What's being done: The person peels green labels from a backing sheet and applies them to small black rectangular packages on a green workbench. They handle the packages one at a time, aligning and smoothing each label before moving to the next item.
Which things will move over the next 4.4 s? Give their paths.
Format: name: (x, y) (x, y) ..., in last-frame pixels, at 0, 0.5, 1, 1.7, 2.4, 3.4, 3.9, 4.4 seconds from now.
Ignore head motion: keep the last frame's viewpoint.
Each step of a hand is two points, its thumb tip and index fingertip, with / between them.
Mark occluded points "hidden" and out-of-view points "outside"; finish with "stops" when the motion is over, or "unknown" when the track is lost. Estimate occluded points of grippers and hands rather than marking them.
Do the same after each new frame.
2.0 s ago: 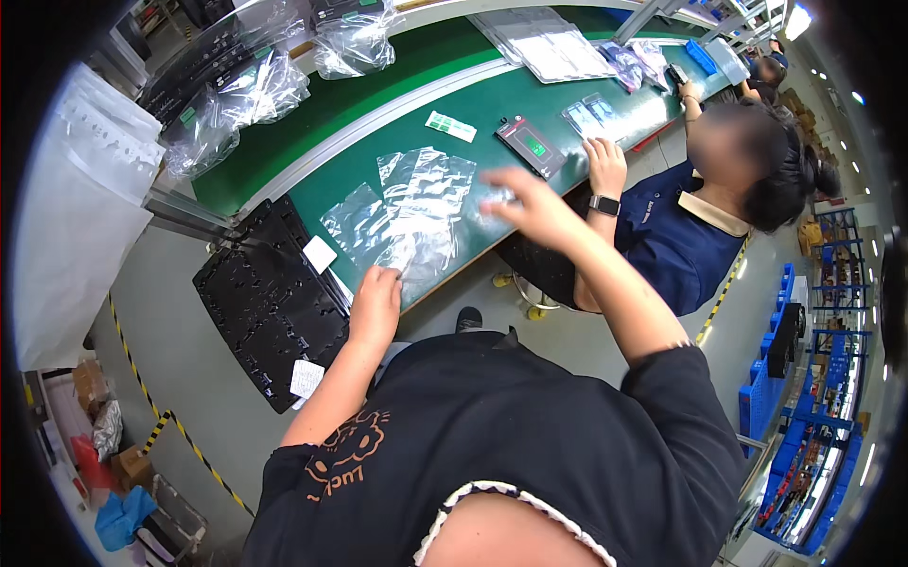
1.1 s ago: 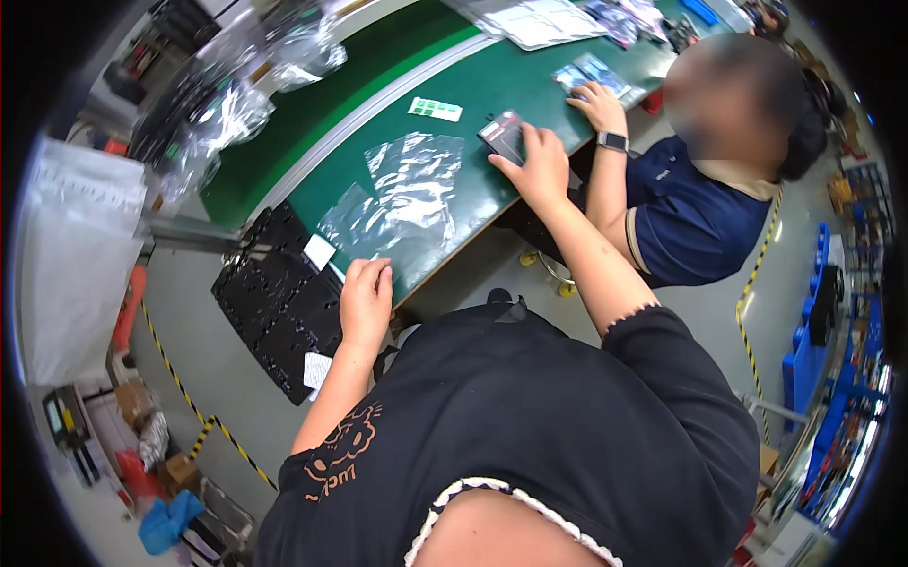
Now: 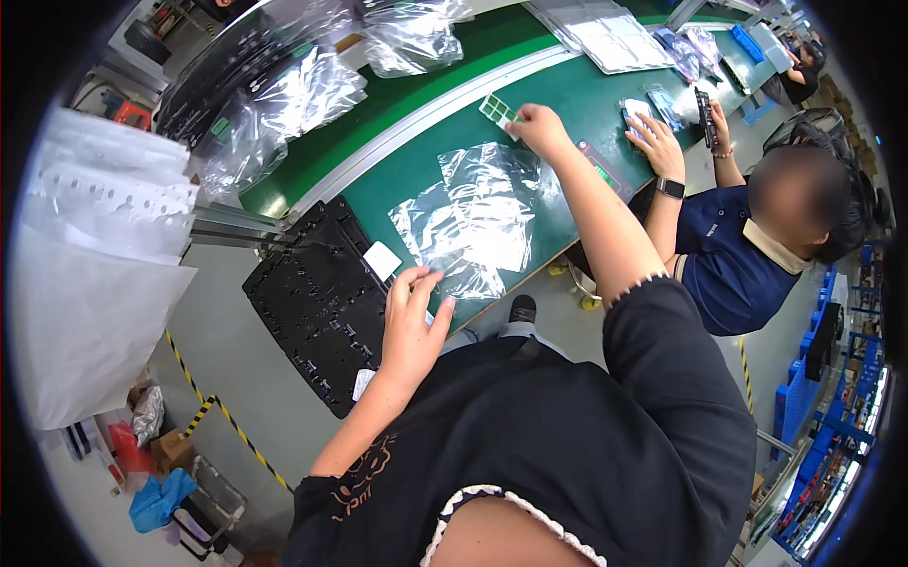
white backing sheet of green labels: (499, 113) (529, 237) (615, 289) (617, 286) (618, 299) (614, 315) (614, 320) (619, 303)
left hand: (451, 303)/(439, 278) (508, 230)/(511, 232) (603, 280)/(599, 260) (611, 289)/(604, 270) (610, 297)/(605, 277) (599, 298)/(592, 297) (604, 296)/(597, 302) (607, 284)/(601, 282)
right hand: (510, 129)/(515, 127) (527, 268)/(518, 277) (634, 267)/(616, 255) (636, 276)/(628, 257) (635, 284)/(619, 260) (621, 298)/(620, 291) (619, 300)/(619, 295) (634, 288)/(636, 270)

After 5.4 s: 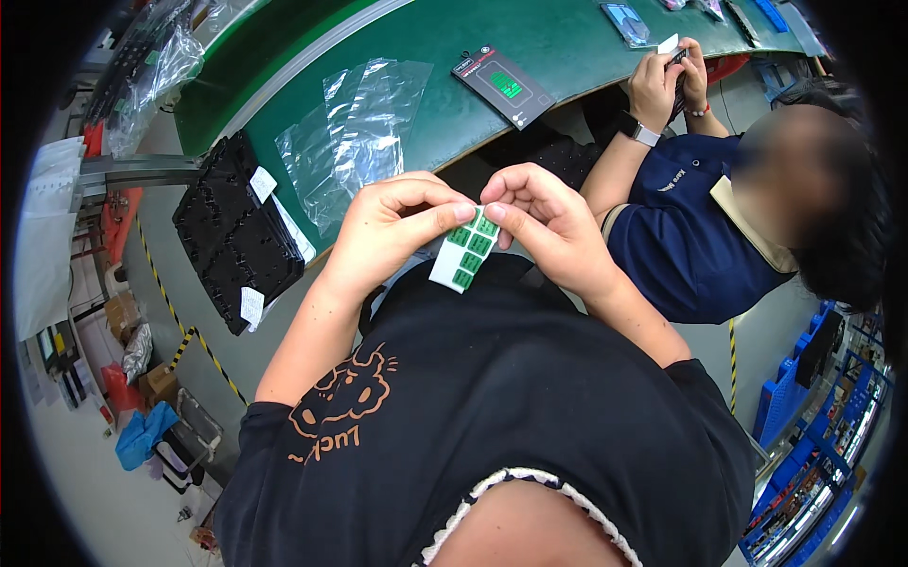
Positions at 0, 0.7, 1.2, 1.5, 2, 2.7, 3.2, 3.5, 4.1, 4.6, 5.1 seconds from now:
white backing sheet of green labels: (464, 249) (453, 253) (461, 239) (461, 241) (450, 252) (456, 216) (463, 186) (474, 198) (478, 208) stops
black battery package: (504, 86) (504, 86) (504, 86) (504, 86) (504, 86) (501, 84) (453, 97) (464, 99) (471, 103) stops
small green label: hidden hidden hidden hidden hidden (549, 66) (497, 115) (482, 126) (483, 133) stops
left hand: (464, 214)/(468, 209) (459, 218)/(457, 219) (454, 218)/(456, 210) (461, 218)/(453, 217) (471, 205)/(463, 220) (445, 184)/(451, 193) (454, 176)/(448, 173) (464, 189)/(457, 185) (469, 198)/(462, 194) (467, 200)/(458, 197) unknown
right hand: (492, 209)/(486, 197) (485, 225)/(481, 199) (482, 229)/(482, 202) (485, 231)/(484, 197) (485, 215)/(484, 203) (521, 120)/(553, 74) (511, 122)/(510, 119) (500, 131)/(498, 131) (499, 136)/(499, 138) stops

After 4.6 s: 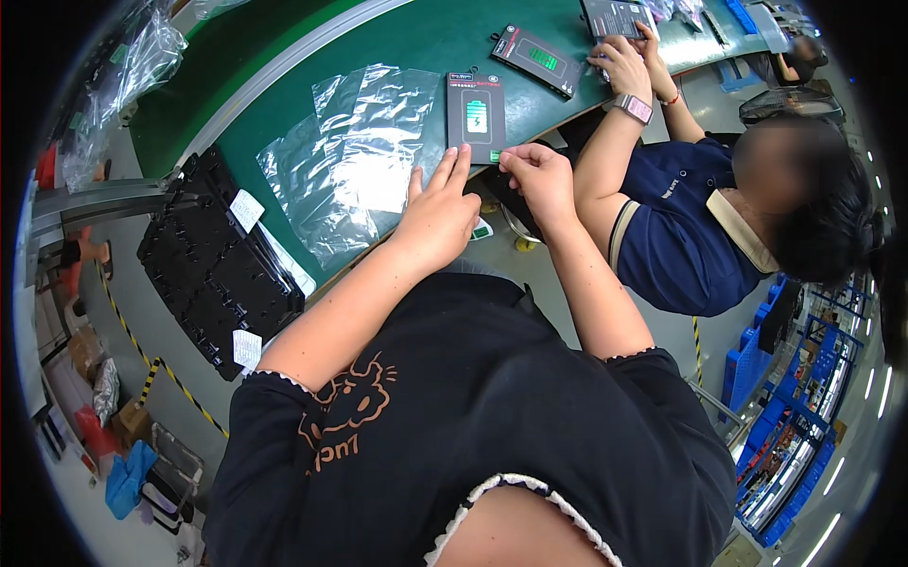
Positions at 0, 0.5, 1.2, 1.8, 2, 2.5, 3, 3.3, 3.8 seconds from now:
white backing sheet of green labels: (481, 228) (481, 230) (481, 233) (480, 232) (480, 232) (475, 231) (467, 208) (489, 217) (519, 236)
right hand: (503, 155)/(501, 155) (503, 154)/(501, 155) (504, 155)/(501, 157) (503, 154)/(501, 156) (503, 155)/(501, 156) (521, 153)/(542, 142) (502, 164)/(514, 137) (501, 217)/(503, 183) (550, 219)/(537, 197)

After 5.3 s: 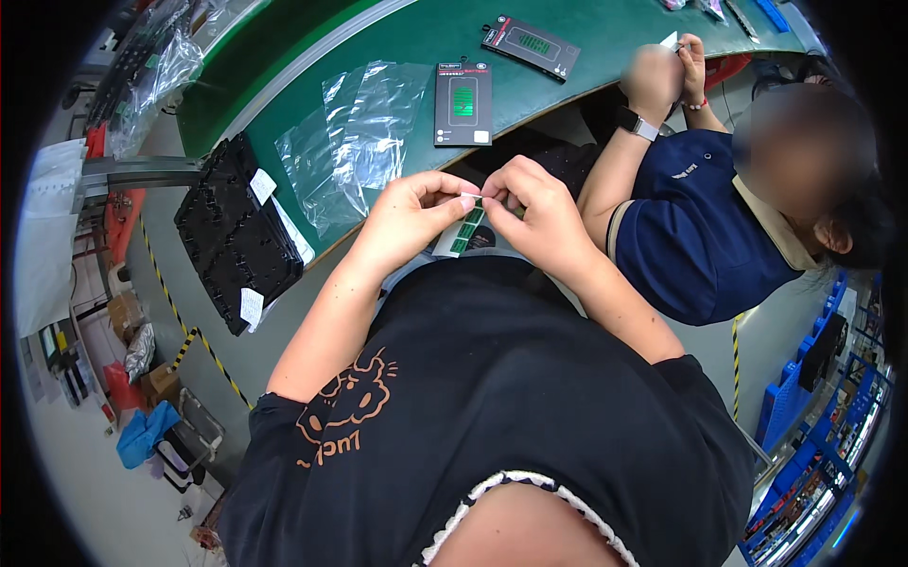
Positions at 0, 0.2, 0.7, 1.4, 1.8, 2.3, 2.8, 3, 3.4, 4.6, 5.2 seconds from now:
white backing sheet of green labels: (458, 232) (459, 236) (455, 234) (425, 240) (423, 223) (452, 192) hidden hidden hidden hidden hidden
black battery package: (531, 45) (531, 45) (531, 45) (531, 45) (525, 45) (473, 99) stops
small green label: hidden hidden hidden (532, 93) (546, 12) (524, 66) (496, 140) (500, 138) (499, 140) (498, 137) (493, 134)
left hand: (473, 201)/(473, 196) (472, 202)/(471, 201) (467, 193)/(470, 201) (432, 211)/(434, 215) (430, 198)/(431, 203) (450, 184)/(449, 184) (446, 183)/(440, 186) stops
right hand: (489, 205)/(494, 198) (491, 210)/(496, 201) (497, 205)/(499, 200) (535, 98)/(539, 90) (530, 70)/(546, 16) (472, 100)/(531, 60) (504, 134)/(503, 136) (507, 134)/(508, 135) (507, 138)/(508, 138) (513, 132)/(530, 119) (501, 134)/(510, 133)

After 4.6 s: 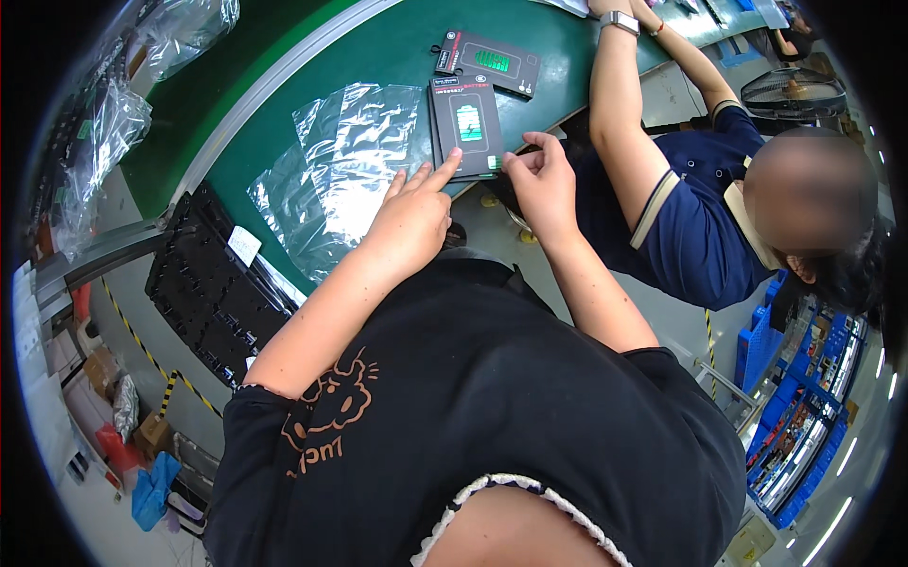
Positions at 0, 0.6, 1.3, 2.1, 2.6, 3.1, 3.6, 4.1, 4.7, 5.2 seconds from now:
white backing sheet of green labels: hidden hidden (445, 206) (456, 208) (466, 212) (464, 227) (452, 246) (460, 253) stops
black battery package: (490, 62) (490, 62) (502, 44) (468, 119) stops
left hand: (443, 218)/(434, 220) (445, 219)/(436, 221) (440, 196)/(438, 193) (460, 181)/(464, 176) (477, 203)/(473, 196) (475, 209)/(469, 207) (455, 194)/(453, 216) (457, 203)/(456, 224) (476, 215)/(460, 217) (474, 215)/(456, 220)
right hand: (511, 157)/(525, 139) (495, 156)/(501, 151) (499, 85)/(536, 51) (482, 195)/(475, 189) (495, 205)/(490, 191) (494, 206)/(495, 194) (474, 224)/(476, 220) (474, 227)/(474, 218) (525, 140)/(525, 140) (515, 139)/(515, 137)

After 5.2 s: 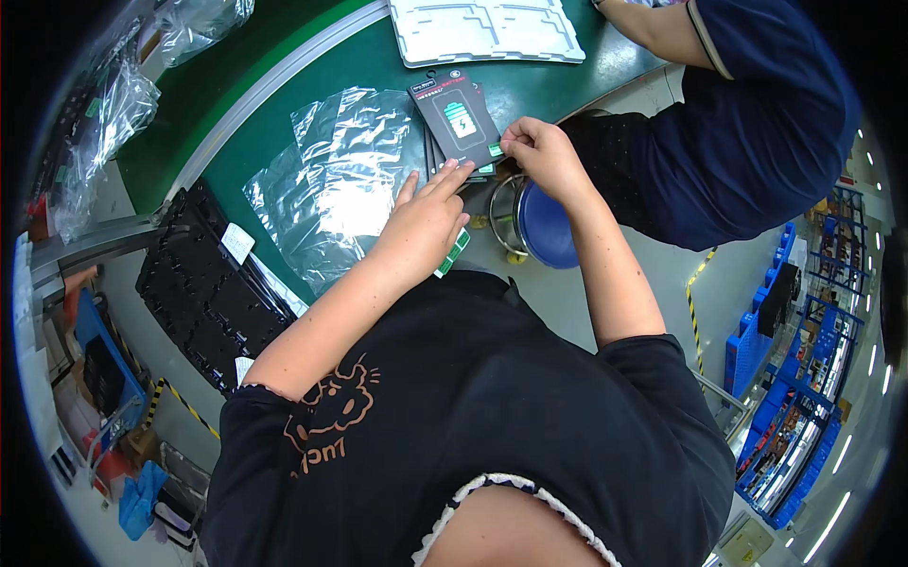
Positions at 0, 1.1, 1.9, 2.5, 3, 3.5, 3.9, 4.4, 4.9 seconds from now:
white backing sheet of green labels: (453, 252) hidden (456, 254) hidden hidden (459, 233) (495, 244) (514, 250) (506, 256)
right hand: (504, 144)/(504, 143) (512, 136)/(518, 131) (494, 165)/(503, 151) (507, 144)/(504, 149) (518, 140)/(541, 135) (496, 183)/(501, 153) (509, 237)/(511, 210) (530, 245)/(532, 214) (528, 248)/(521, 237)

